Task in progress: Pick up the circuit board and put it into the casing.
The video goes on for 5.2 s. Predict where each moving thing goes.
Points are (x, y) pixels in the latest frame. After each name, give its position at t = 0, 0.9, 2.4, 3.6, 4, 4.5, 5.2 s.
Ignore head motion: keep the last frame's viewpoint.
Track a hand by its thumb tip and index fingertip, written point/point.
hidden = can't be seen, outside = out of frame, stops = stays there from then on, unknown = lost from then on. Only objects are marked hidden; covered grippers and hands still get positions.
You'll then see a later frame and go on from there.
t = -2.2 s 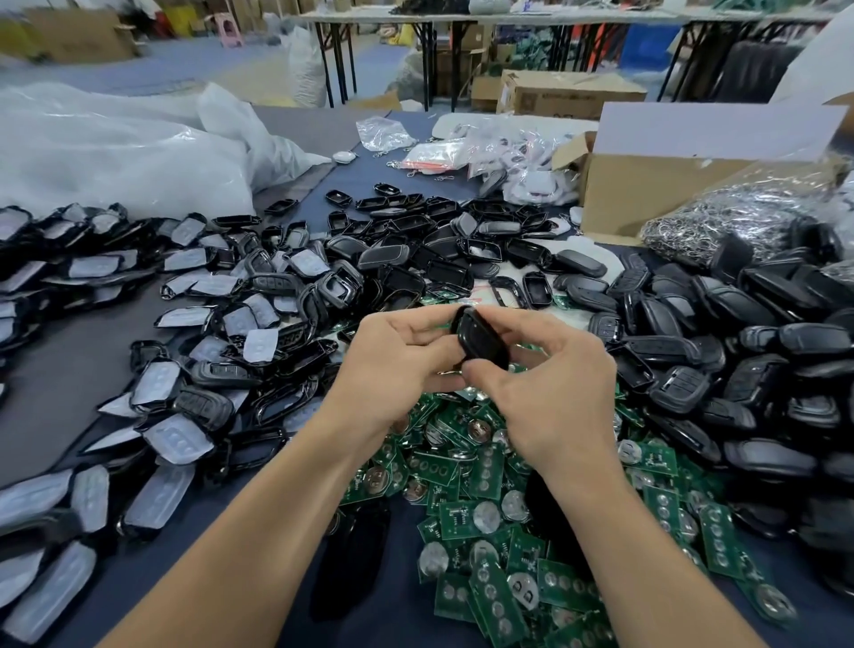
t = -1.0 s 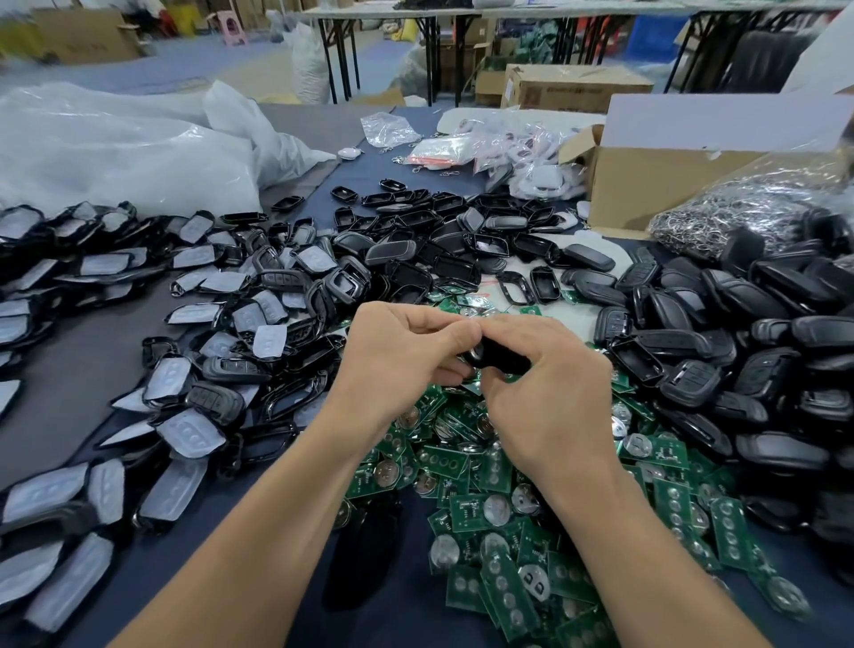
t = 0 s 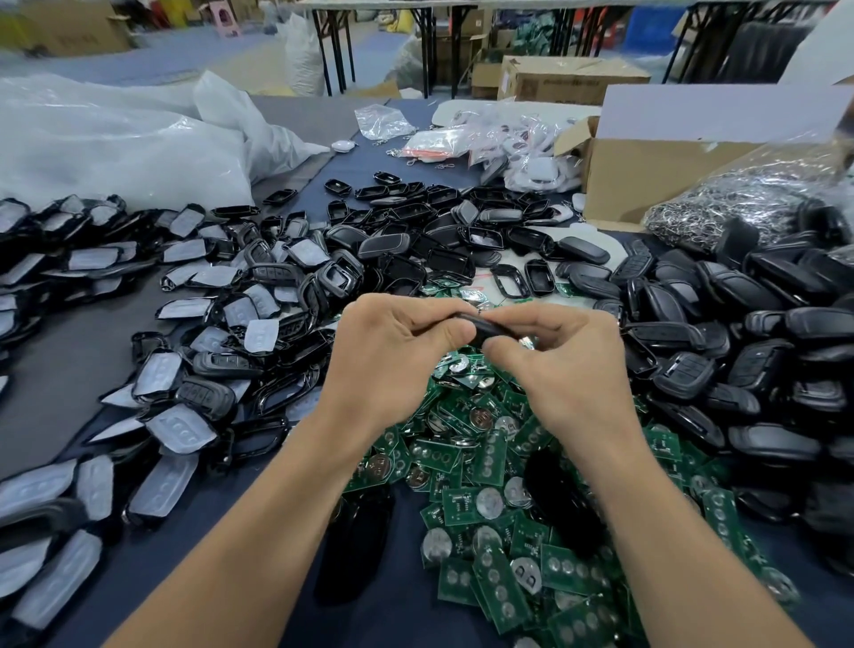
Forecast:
black key fob: (483, 330) (457, 327) hidden hidden hidden hidden hidden
black key fob casing half: hidden hidden (463, 265) (394, 307) (415, 321) (455, 334) (457, 299)
green circuit board: hidden hidden hidden hidden (495, 300) (478, 317) (468, 316)
left hand: (471, 325)/(484, 301) (441, 280)/(480, 321) (358, 268)/(390, 276) (399, 284)/(430, 300) (414, 299)/(429, 299) (448, 333)/(478, 295) (439, 328)/(446, 299)
right hand: (482, 342)/(475, 318) (446, 342)/(451, 335) (472, 281)/(457, 261) (498, 338)/(491, 345) (524, 315)/(513, 310) (494, 314)/(488, 305) (487, 289)/(483, 333)

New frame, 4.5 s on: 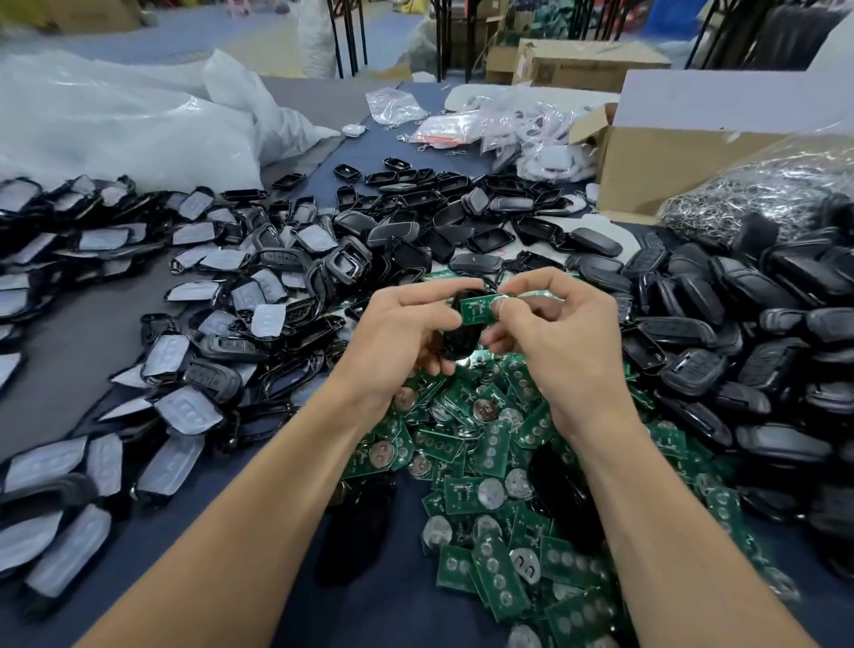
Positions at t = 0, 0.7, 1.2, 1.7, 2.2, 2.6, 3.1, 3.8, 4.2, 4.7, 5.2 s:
black key fob casing half: (462, 325) (466, 289) (469, 304) (459, 311) (465, 298) (468, 311) (240, 215) (119, 217) (110, 213) (123, 217) (316, 244)
green circuit board: (486, 309) (476, 308) (471, 321) (467, 317) (469, 301) (471, 313) (237, 207) (112, 209) (101, 206) (116, 210) (312, 232)
black key fob cover with grey button pad: (268, 321) (268, 321) (268, 321) (268, 321) (268, 321) (268, 321) hidden hidden hidden hidden (423, 298)
left hand: (455, 324)/(486, 286) (446, 318)/(454, 290) (446, 334)/(469, 306) (463, 339)/(455, 318) (453, 328)/(460, 311) (465, 333)/(480, 319) (262, 232)/(251, 223) (157, 231)/(143, 224) (150, 227)/(141, 221) (158, 230)/(149, 223) (319, 256)/(329, 251)
right hand: (502, 306)/(497, 296) (496, 280)/(491, 324) (479, 300)/(489, 314) (469, 305)/(480, 319) (463, 302)/(512, 269) (472, 313)/(488, 302) (413, 312)/(396, 313) (297, 307)/(268, 306) (289, 323)/(245, 299) (263, 341)/(244, 328) (426, 317)/(411, 293)

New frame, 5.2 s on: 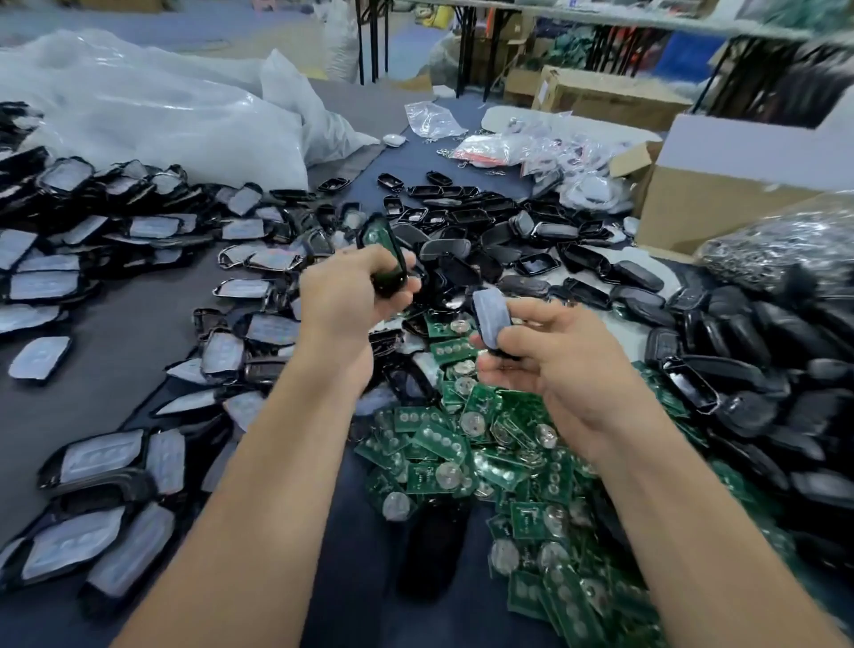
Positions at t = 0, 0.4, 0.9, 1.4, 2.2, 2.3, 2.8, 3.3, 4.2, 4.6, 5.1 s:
black key fob casing half: (383, 255) (452, 316) (474, 314) (474, 308) (476, 318) (477, 315) (474, 306) (488, 317) (473, 313) (488, 321) (507, 339)
green circuit board: (380, 243) (452, 300) (474, 305) (474, 304) (474, 305) (476, 302) (475, 303) (489, 316) (476, 320) (486, 326) (509, 339)
black key fob cover with grey button pad: (492, 321) (520, 338) (522, 339) (527, 339) (546, 332) (549, 330) (548, 329) (547, 339) (550, 344) (586, 325) (532, 336)
left hand: (385, 268)/(393, 264) (463, 339)/(469, 324) (516, 329)/(507, 322) (519, 334)/(500, 316) (527, 330)/(523, 309) (524, 326)/(526, 309) (515, 323)/(522, 306) (531, 327)/(522, 333) (498, 270)/(514, 297) (490, 302)/(524, 300) (508, 319)/(518, 303)
right hand: (492, 339)/(484, 315) (528, 359)/(510, 323) (527, 354)/(512, 319) (520, 351)/(518, 336) (547, 337)/(554, 321) (551, 334)/(559, 316) (546, 334)/(551, 318) (541, 342)/(547, 336) (559, 359)/(516, 331) (591, 340)/(560, 312) (526, 358)/(533, 319)

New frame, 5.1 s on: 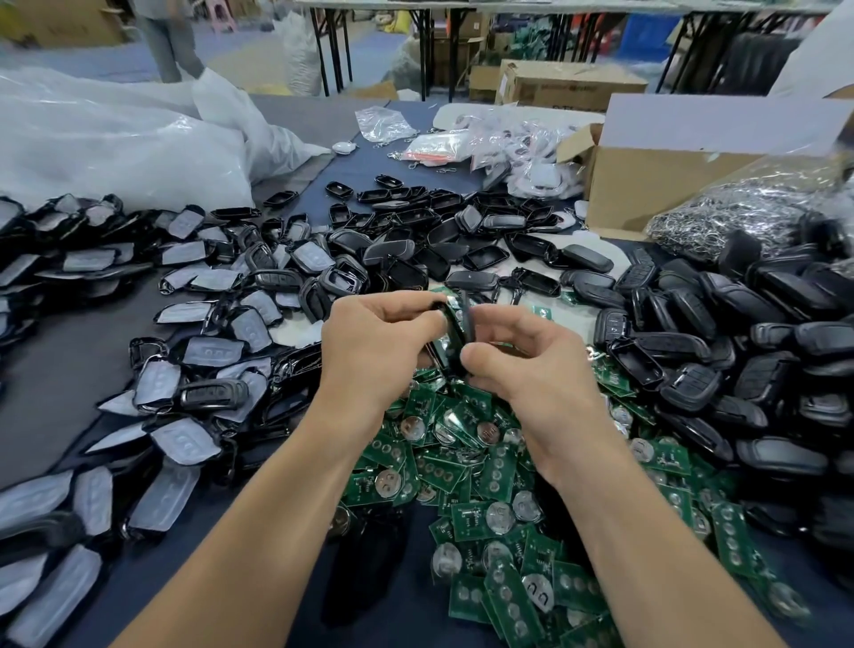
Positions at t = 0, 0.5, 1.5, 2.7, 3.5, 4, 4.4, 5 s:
black key fob casing half: (444, 337) (456, 335) (431, 352) (423, 334) (440, 350) (458, 348) (460, 348) (466, 352)
green circuit board: (446, 337) (441, 342) (432, 353) (421, 332) (438, 360) hidden hidden hidden
black key fob cover with grey button pad: (460, 331) (466, 328) (505, 317) (471, 363) (459, 347) (466, 344) (467, 344) (473, 350)
left hand: (444, 316)/(450, 299) (449, 321)/(468, 303) (447, 318)/(447, 353) (464, 319)/(467, 321) (443, 330)/(457, 304) (447, 343)/(461, 314) (455, 361)/(462, 315) (449, 342)/(462, 317)
right hand: (460, 354)/(463, 314) (459, 354)/(466, 311) (499, 326)/(488, 312) (470, 360)/(463, 345) (452, 360)/(444, 329) (457, 361)/(449, 320) (458, 367)/(446, 321) (458, 361)/(444, 315)

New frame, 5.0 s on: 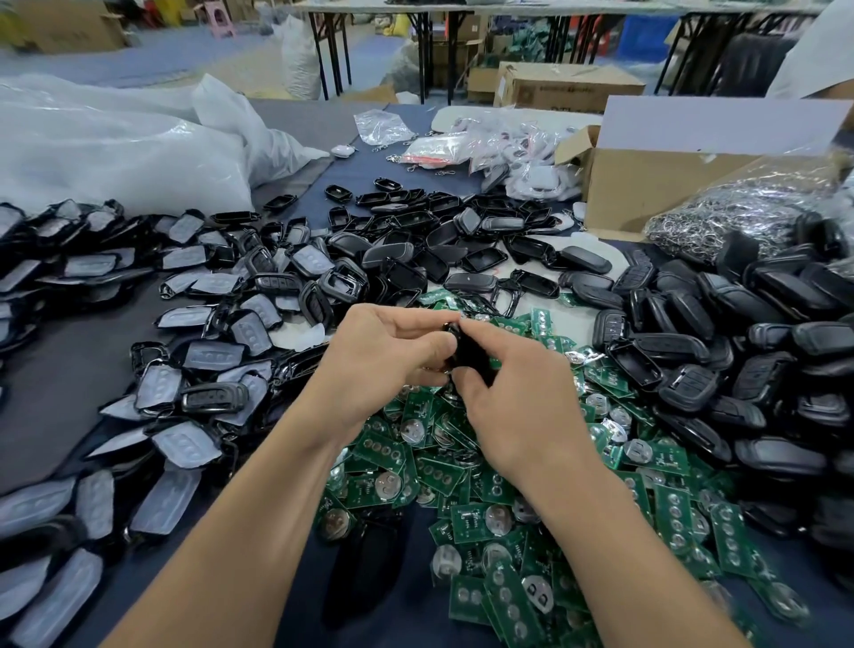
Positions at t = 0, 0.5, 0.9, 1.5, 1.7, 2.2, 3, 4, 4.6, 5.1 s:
black key fob casing half: (464, 354) (464, 357) (471, 353) (471, 335) (472, 332) (469, 324) (478, 326) (475, 340) (482, 332) (491, 330)
black key fob cover with grey button pad: (471, 351) (471, 354) (475, 349) (474, 331) (475, 328) (470, 320) (482, 322) (477, 336) (485, 328) (493, 326)
left hand: (447, 344)/(460, 319) (444, 323)/(465, 319) (450, 318)/(465, 319) (450, 316)/(463, 304) (452, 318)/(467, 304) (453, 316)/(467, 295) (464, 333)/(469, 294) (450, 315)/(463, 305) (469, 324)/(473, 297) (473, 316)/(478, 300)
right hand: (456, 363)/(442, 317) (449, 370)/(436, 320) (447, 358)/(438, 328) (473, 337)/(473, 314) (473, 335)/(476, 310) (488, 317)/(477, 289) (465, 351)/(467, 301) (464, 346)/(461, 309) (481, 340)/(484, 304) (483, 339)/(484, 302)

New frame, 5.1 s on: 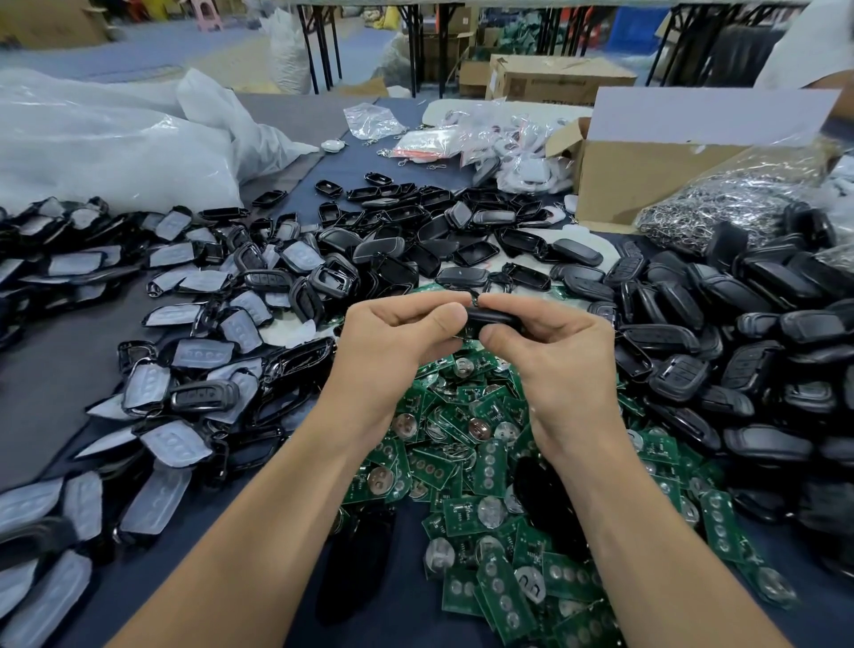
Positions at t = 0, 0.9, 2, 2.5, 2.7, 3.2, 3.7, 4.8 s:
black key fob casing half: (484, 323) (468, 326) (461, 329) (472, 338) (454, 330) (466, 327) (461, 301) (460, 319)
black key fob cover with grey button pad: (487, 319) (469, 322) (463, 327) (474, 335) (457, 326) (469, 324) (466, 297) (465, 319)
left hand: (466, 310)/(471, 294) (451, 313)/(454, 299) (442, 310)/(462, 291) (450, 310)/(461, 295) (437, 298)/(446, 291) (456, 318)/(464, 303) (460, 308)/(469, 282) (445, 299)/(477, 307)
right hand: (477, 333)/(477, 296) (470, 330)/(471, 307) (466, 341)/(465, 313) (481, 339)/(470, 325) (460, 335)/(457, 314) (467, 334)/(463, 303) (465, 324)/(465, 299) (469, 330)/(440, 326)

